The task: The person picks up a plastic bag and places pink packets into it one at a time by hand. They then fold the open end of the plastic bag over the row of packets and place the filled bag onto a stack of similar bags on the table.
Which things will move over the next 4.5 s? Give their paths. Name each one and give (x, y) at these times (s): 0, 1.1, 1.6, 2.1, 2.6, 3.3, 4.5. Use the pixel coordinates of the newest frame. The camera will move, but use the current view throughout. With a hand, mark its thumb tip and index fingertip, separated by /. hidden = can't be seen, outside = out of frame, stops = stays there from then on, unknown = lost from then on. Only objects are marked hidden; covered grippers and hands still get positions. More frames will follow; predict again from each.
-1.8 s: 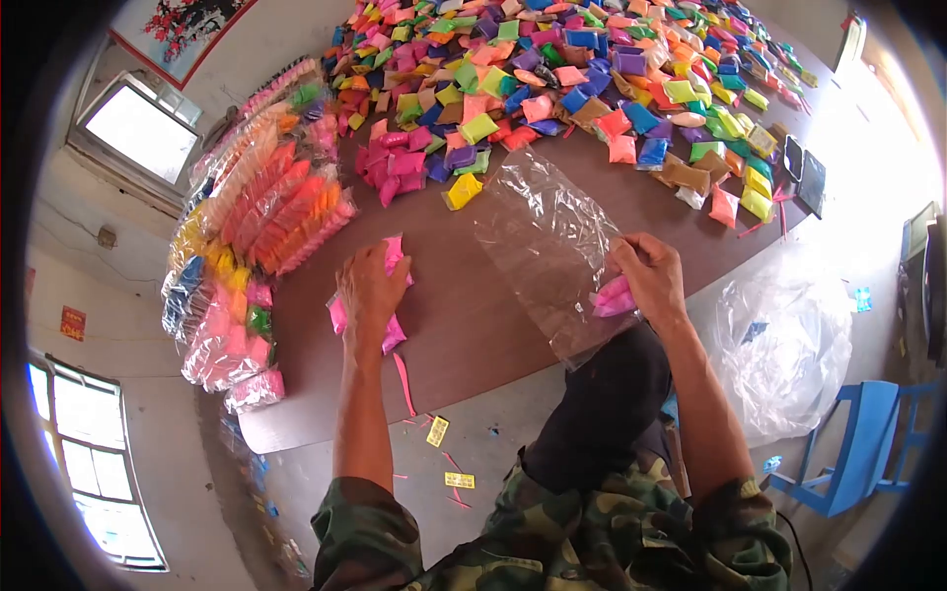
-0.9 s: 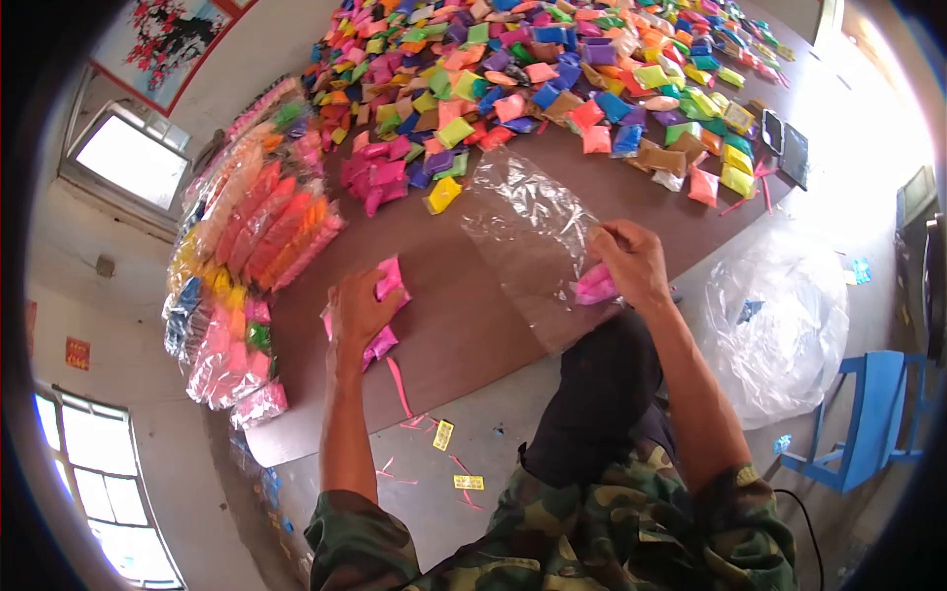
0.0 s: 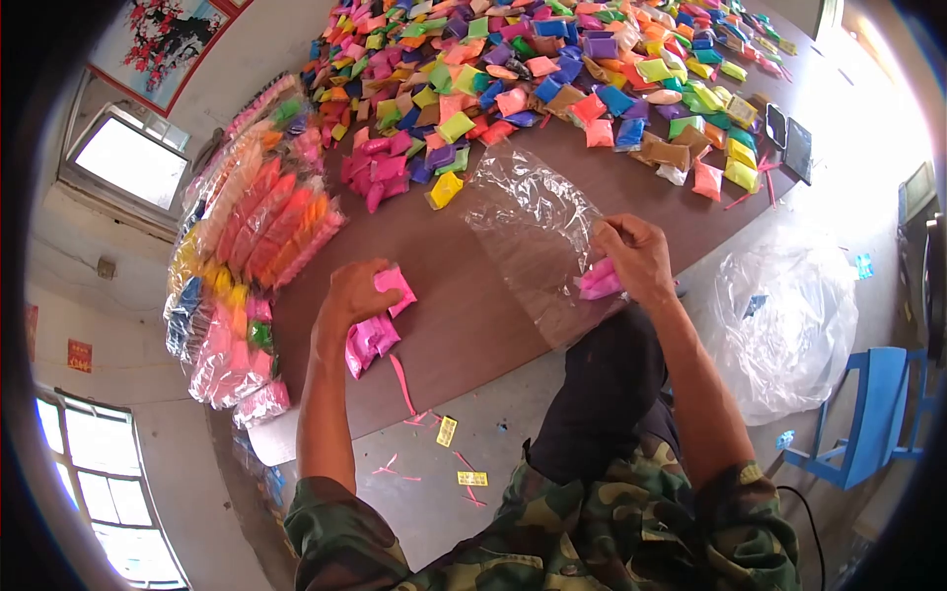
clear plastic bag: (542, 241) (553, 214) (552, 217) (546, 212) (551, 206) (553, 224) (555, 228)
pink packets: (394, 288) (566, 247) (577, 249) (584, 250) (585, 257) (579, 263) (584, 265)
left hand: (397, 293)/(385, 268) (580, 257)/(561, 239) (576, 268)/(574, 240) (580, 268)/(580, 244) (578, 262)/(579, 243) (443, 287)/(428, 270) (395, 338)/(375, 318)

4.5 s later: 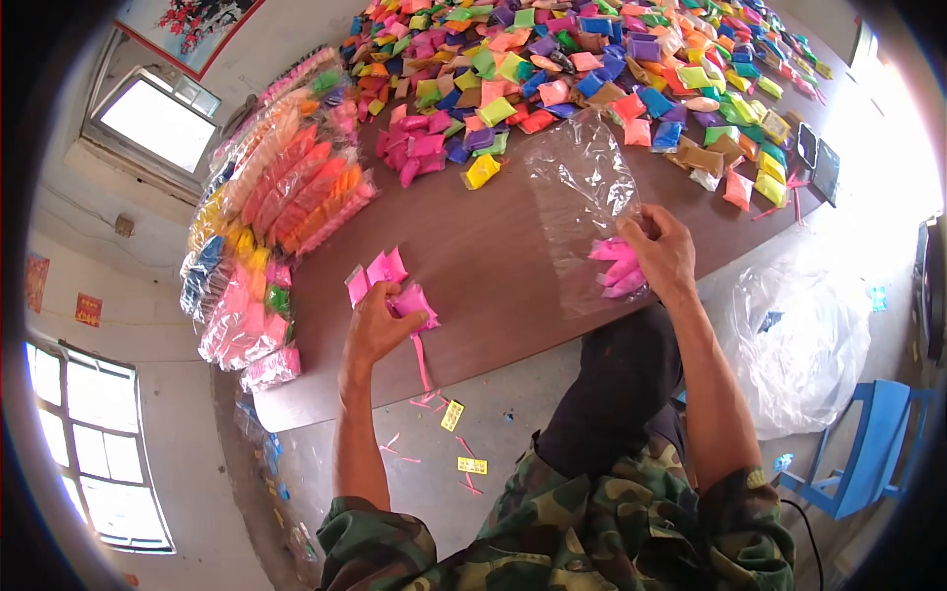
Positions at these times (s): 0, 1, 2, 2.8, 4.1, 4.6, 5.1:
clear plastic bag: (589, 219) (594, 195) (597, 205) (565, 232) stops
pink packets: (624, 279) (622, 279) (628, 284) (614, 299) stops
pink packets: (616, 256) (614, 254) (622, 262) (602, 278) stops
pink packets: (413, 304) (596, 214) (615, 229) (591, 253) stops
pink packets: (377, 319) (377, 319) (377, 319) (377, 319) (377, 319) (386, 318) (397, 323)
left hand: (417, 312)/(399, 290) (599, 229)/(589, 196) (608, 237)/(608, 209) (560, 265)/(545, 241) (364, 317)/(359, 325) (375, 309)/(369, 316) (385, 311)/(383, 315)
right hand: (623, 224)/(631, 214) (634, 210)/(630, 206) (628, 214)/(629, 213) (593, 223)/(597, 229) stops

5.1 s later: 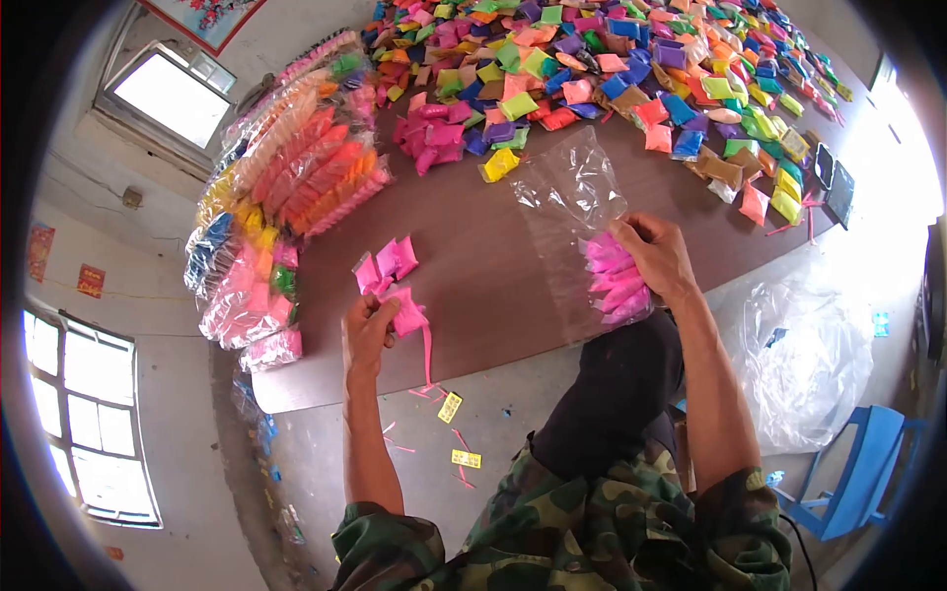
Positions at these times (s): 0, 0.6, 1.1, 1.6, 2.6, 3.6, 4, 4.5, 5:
clear plastic bag: (584, 236) (589, 224) (599, 224) (601, 223) (600, 236) (600, 238) (603, 234) (614, 232) (614, 230)
pink packets: (607, 254) (607, 253) (617, 262) (621, 263) (624, 263) stops
pink packets: (405, 312) (571, 214) (601, 224) (611, 226) (613, 234) (614, 235) (613, 236) (620, 237) (624, 239)
pink packets: (367, 273) (367, 273) (367, 273) (367, 273) (367, 273) (365, 305) (505, 220) (602, 203) (617, 206)
left hand: (394, 299)/(391, 303) (557, 221)/(553, 208) (585, 239)/(597, 208) (593, 230)/(597, 211) (446, 254)/(434, 236) (367, 303)/(356, 295) (505, 227)/(492, 212) (603, 214)/(597, 189) (600, 221)/(604, 194)
right hand: (614, 226)/(615, 235) (619, 220)/(614, 212) (621, 196)/(615, 203) (620, 202)/(616, 211) (619, 209)/(616, 208) (620, 203)/(619, 208) (617, 209)/(617, 210) (625, 192)/(621, 193) (630, 187)/(624, 194)

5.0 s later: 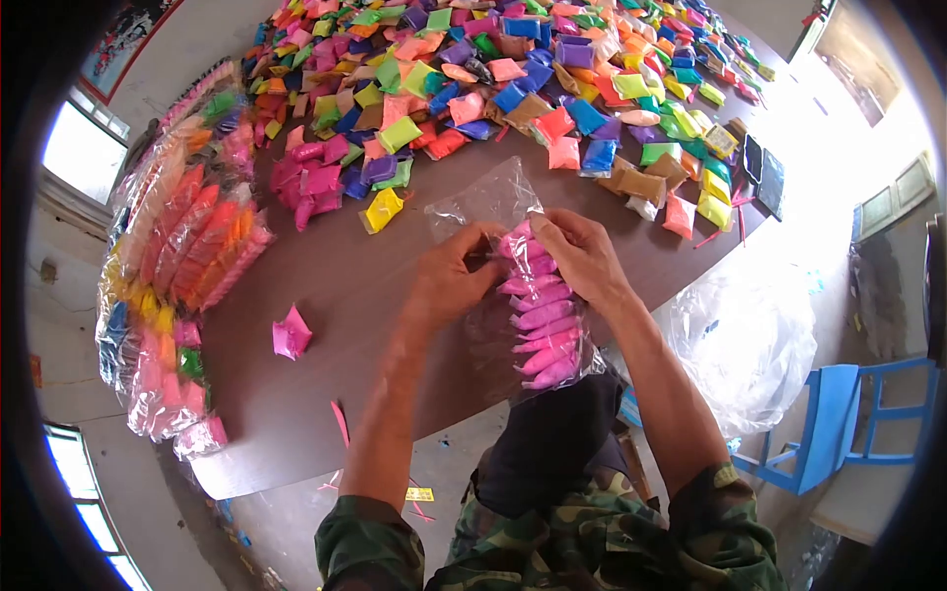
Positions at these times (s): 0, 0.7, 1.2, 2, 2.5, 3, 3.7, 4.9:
clear plastic bag: (521, 276) (524, 287) (520, 291) (520, 289) (524, 288) (529, 280) (528, 283) (539, 295)
pink packets: (522, 250) (524, 255) (524, 258) (525, 259) (525, 257) (533, 256) (529, 257) (543, 265)
pink packets: (291, 334) (291, 334) (295, 335) (300, 350) (432, 252) (503, 224) (512, 227) (536, 231)
left hand: (504, 269)/(505, 236) (453, 287)/(439, 247) (289, 341)/(279, 339) (306, 355)/(290, 334) (435, 263)/(426, 229) (504, 247)/(495, 215) (493, 248)/(491, 216) (501, 342)/(467, 306)
right hand: (536, 225)/(529, 229) (533, 225)/(531, 221) (534, 227)/(532, 224) (534, 229)/(532, 225) (533, 228)/(531, 224) (547, 204)/(539, 196) (538, 210)/(542, 201) (551, 218)/(553, 211)

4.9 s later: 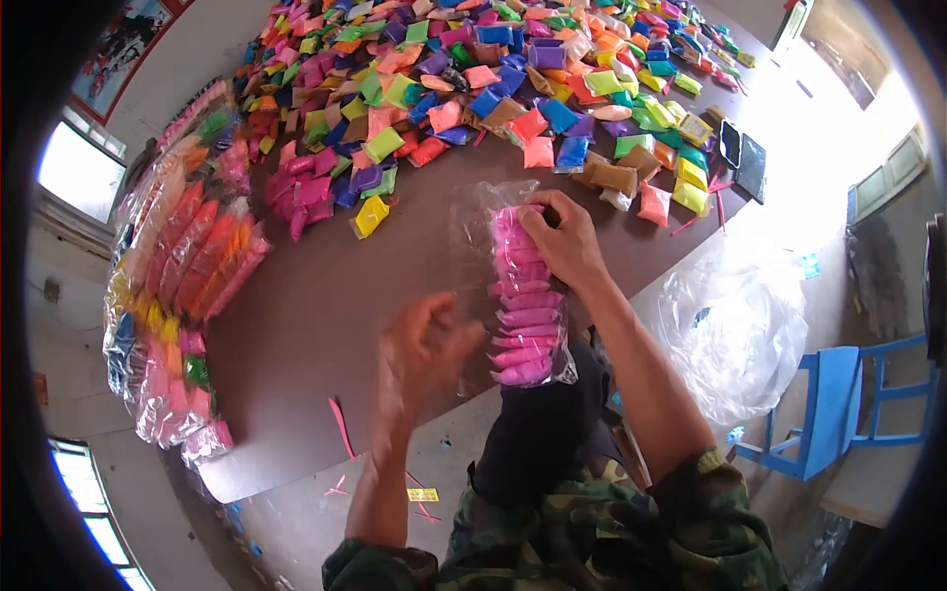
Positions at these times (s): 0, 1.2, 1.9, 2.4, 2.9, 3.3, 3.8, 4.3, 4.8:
clear plastic bag: (518, 288) (419, 313) (415, 331) (424, 334) (426, 334) (429, 335) (420, 339) (425, 345) (430, 340)
pink packets: (524, 365) (366, 361) (372, 376) (387, 381) (380, 379) (374, 378) (366, 376) (374, 385) (376, 389)
pink packets: (525, 340) (387, 351) (393, 366) (406, 364) (401, 365) (397, 366) (392, 368) (393, 374) (395, 377)
pink packets: (528, 310) (410, 334) (415, 348) (427, 344) (437, 343) (442, 344) (421, 355) (417, 361) (417, 362)
pink packets: (524, 284) (433, 313) (435, 327) (450, 327) (459, 325) (464, 329) (448, 339) (439, 343) hidden
pink packets: (519, 259) (453, 294) (454, 307) (471, 315) (478, 311) (485, 317) (468, 321) hidden hidden
pink packets: (512, 228) (474, 272) (467, 280) hidden hidden hidden (487, 293) (494, 292) (500, 291)
left hand: (479, 331)/(448, 300) (393, 390)/(346, 331) (399, 397)/(364, 342) (426, 395)/(383, 330) (451, 377)/(420, 312) (461, 374)/(432, 308) (399, 398)/(349, 344) (409, 402)/(365, 348) (415, 405)/(371, 354)
right hand: (524, 214)/(528, 208) (507, 254)/(518, 221) (457, 282)/(458, 257) (461, 290)/(466, 278) (457, 290)/(464, 278) (461, 292)/(471, 286) (476, 299)/(474, 252) (442, 349)/(434, 303) (419, 356)/(419, 333)

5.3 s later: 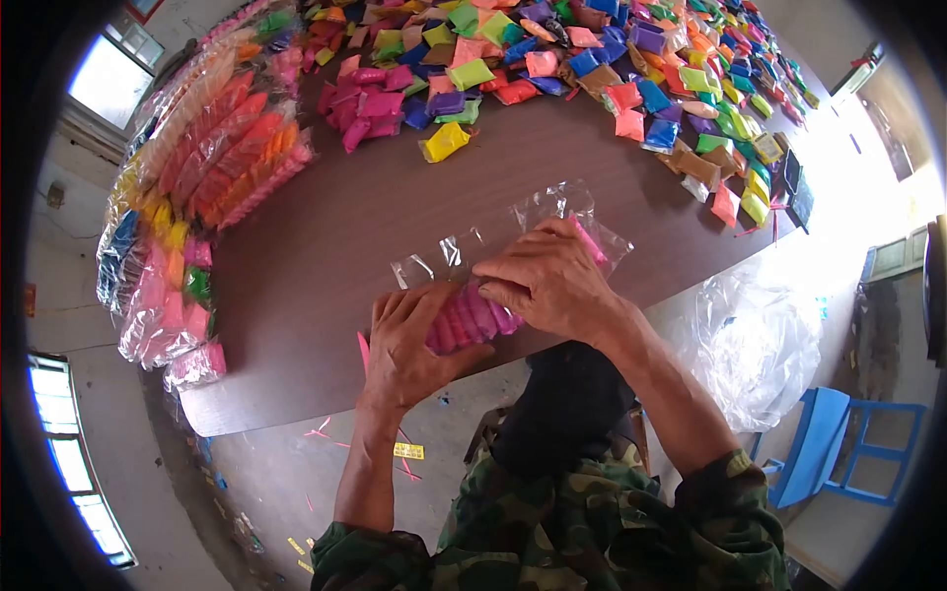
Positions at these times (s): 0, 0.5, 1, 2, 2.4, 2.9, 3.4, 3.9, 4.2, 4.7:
clear plastic bag: (503, 285) (506, 287) (508, 286) (509, 287) (511, 290) (505, 284) (517, 290) stops
pink packets: (589, 244) (584, 246) (585, 246) (565, 241) (567, 242) (563, 239) (569, 242) stops
left hand: (486, 351)/(453, 288) (485, 358)/(445, 292) (413, 273)/(403, 255) (414, 311)/(416, 302) (415, 307)/(412, 300) (407, 305)/(405, 297) (432, 341)/(434, 332) (432, 366)/(442, 359) (436, 371)/(447, 354) (462, 381)/(454, 353)
right hand: (489, 290)/(490, 276) (478, 301)/(471, 283) (473, 290)/(463, 277) (440, 365)/(438, 334) (440, 366)/(430, 333) (439, 364)/(434, 335) (452, 360)/(452, 333) (473, 352)/(466, 320) (483, 362)/(470, 321) (490, 352)/(481, 322)

